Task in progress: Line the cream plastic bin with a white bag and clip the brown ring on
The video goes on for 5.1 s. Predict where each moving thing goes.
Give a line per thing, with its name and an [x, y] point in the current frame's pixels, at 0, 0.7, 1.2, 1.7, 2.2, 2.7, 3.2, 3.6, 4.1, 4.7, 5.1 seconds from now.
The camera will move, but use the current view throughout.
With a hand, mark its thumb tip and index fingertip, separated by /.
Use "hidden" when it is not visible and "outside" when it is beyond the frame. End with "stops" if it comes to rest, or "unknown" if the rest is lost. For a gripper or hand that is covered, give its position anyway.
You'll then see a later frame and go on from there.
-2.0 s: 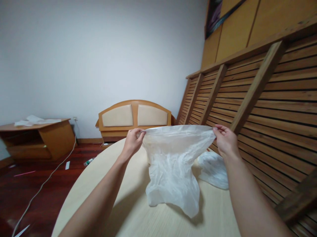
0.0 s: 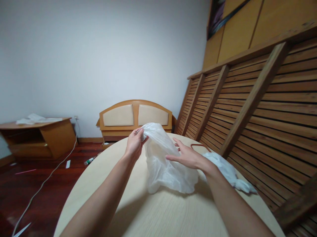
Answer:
loose white plastic bag: [164, 163] [173, 164] [175, 145] [171, 171] [177, 160] [188, 136] [191, 130] [182, 132] [182, 138] [177, 135] [174, 139]
cream plastic bin: [154, 159] [154, 159] [154, 159] [154, 159] [154, 159] [158, 152] [172, 168] stops
left hand: [145, 129]/[143, 129] [168, 141]/[164, 133] [180, 155]/[175, 145] [169, 145]/[168, 150] [162, 140]/[163, 141] [159, 146]/[157, 148] [172, 160]/[168, 150] [176, 156]/[161, 127] [180, 159]/[175, 132] [176, 157]/[166, 129] [174, 152]/[169, 135]

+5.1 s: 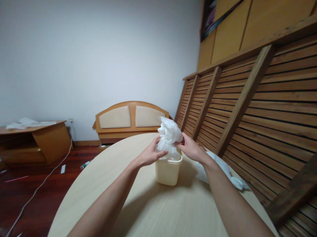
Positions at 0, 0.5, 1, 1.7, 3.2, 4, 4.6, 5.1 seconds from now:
loose white plastic bag: [169, 140] [167, 141] [166, 144] [166, 138] [178, 154] [180, 159] [172, 156] [167, 157]
cream plastic bin: [168, 170] [168, 170] [168, 170] [168, 170] [168, 170] [168, 170] [168, 170] [166, 178]
left hand: [168, 152]/[164, 135] [168, 150]/[158, 129] [165, 144]/[161, 131] [162, 140]/[161, 130] [147, 137]/[148, 137] [143, 137]/[142, 133] [146, 142]/[146, 136] [148, 137]/[150, 145]
right hand: [172, 143]/[172, 136] [171, 152]/[167, 140] [171, 159]/[166, 141] [169, 150]/[174, 126] [200, 136]/[198, 153] [183, 151]/[180, 148] [179, 152]/[175, 143] [179, 154]/[170, 147]

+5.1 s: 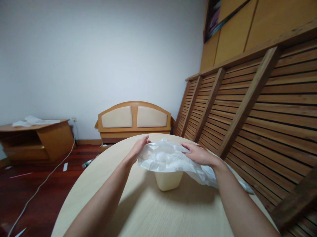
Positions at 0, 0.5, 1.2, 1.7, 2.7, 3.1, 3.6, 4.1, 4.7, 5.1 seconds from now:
loose white plastic bag: [169, 158] [181, 182] [181, 184] [176, 186] [174, 174] [174, 175] [168, 170] [161, 159] [168, 160] [167, 160]
cream plastic bin: [168, 178] [167, 165] [166, 165] [170, 175] [178, 196] [178, 196] [175, 189] [164, 164] [163, 159] [163, 159]
left hand: [151, 137]/[152, 145] [165, 161]/[166, 153] [168, 149]/[167, 160] [175, 159]/[171, 153] [158, 151]/[156, 154] [166, 151]/[169, 149] [159, 154]/[163, 149] [148, 148]/[151, 142] [152, 145]/[154, 143] [153, 143]/[153, 142]
right hand: [182, 155]/[172, 147] [183, 158]/[176, 148] [182, 158]/[177, 154] [175, 153]/[174, 156] [184, 149]/[182, 148] [188, 148]/[194, 156] [182, 149]/[181, 149] [183, 154]/[179, 147] [188, 159]/[186, 160] [186, 156]/[184, 154]

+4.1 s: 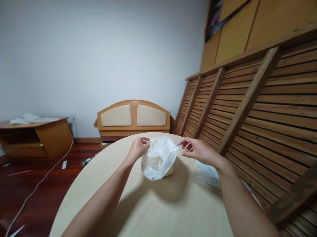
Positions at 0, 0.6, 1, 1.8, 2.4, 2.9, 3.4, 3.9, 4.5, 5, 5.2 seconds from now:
loose white plastic bag: [160, 158] [167, 159] [167, 158] [166, 159] [164, 159] [166, 160] [166, 157] [164, 151] [167, 146] stops
cream plastic bin: [163, 163] [163, 157] [163, 157] [163, 157] [163, 157] [163, 157] [164, 157] [163, 153] [162, 148] stops
left hand: [148, 147]/[150, 141] [152, 143]/[154, 142] [153, 142]/[153, 141] [144, 156]/[143, 151] [142, 164]/[143, 160] [156, 143]/[154, 144] [160, 153]/[160, 151] [157, 149]/[161, 146] [155, 145]/[159, 145] [145, 150]/[143, 145] [151, 160]/[147, 152]
right hand: [182, 153]/[179, 146] [188, 158]/[185, 158] [185, 155]/[184, 153] [184, 158]/[182, 159] unknown

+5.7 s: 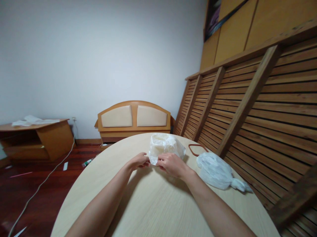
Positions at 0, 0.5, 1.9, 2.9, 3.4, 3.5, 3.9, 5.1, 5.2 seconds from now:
loose white plastic bag: [166, 147] [166, 147] [165, 155] [170, 158] [178, 165] [177, 165] [172, 171] [165, 181] [165, 181]
cream plastic bin: [161, 148] [161, 148] [161, 148] [166, 157] [172, 162] [172, 163] [170, 169] [166, 180] [166, 179]
left hand: [152, 160]/[151, 159] [149, 161]/[148, 155] [150, 146]/[153, 146] [162, 155]/[164, 154] [168, 169]/[169, 166] [165, 155]/[167, 152] [162, 155]/[161, 153] [156, 153]/[154, 157] [155, 154]/[153, 157]
right hand: [160, 165]/[159, 167] [163, 167]/[162, 169] [183, 149]/[182, 143] [184, 146]/[182, 147] [180, 148]/[181, 151] [178, 150]/[179, 153] [175, 160]/[177, 160] [182, 179]/[178, 172] [183, 180]/[178, 170]

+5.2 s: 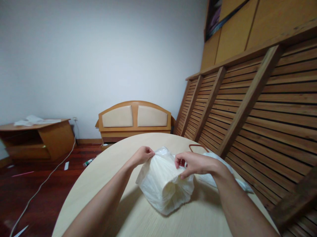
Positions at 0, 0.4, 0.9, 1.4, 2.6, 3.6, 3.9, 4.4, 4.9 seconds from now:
loose white plastic bag: [165, 181] [166, 182] [166, 182] [168, 180] [175, 175] [175, 174] [175, 174] [176, 171] [178, 170]
cream plastic bin: [166, 179] [167, 180] [168, 180] [167, 176] [169, 170] [170, 169] [169, 169] [173, 167] [179, 164]
left hand: [156, 154]/[153, 157] [155, 152]/[154, 155] [150, 155]/[153, 151] [147, 156]/[150, 150] [157, 153]/[159, 154] [157, 152]/[159, 153] [157, 152]/[158, 153] [160, 146]/[159, 150] [153, 159]/[154, 155]
right hand: [183, 180]/[178, 170] [183, 182]/[172, 166] [184, 180]/[177, 168] [180, 167]/[180, 164] [179, 154]/[180, 157] [184, 157]/[184, 159] [183, 146]/[178, 146] [176, 148]/[174, 149] [185, 144]/[182, 145]

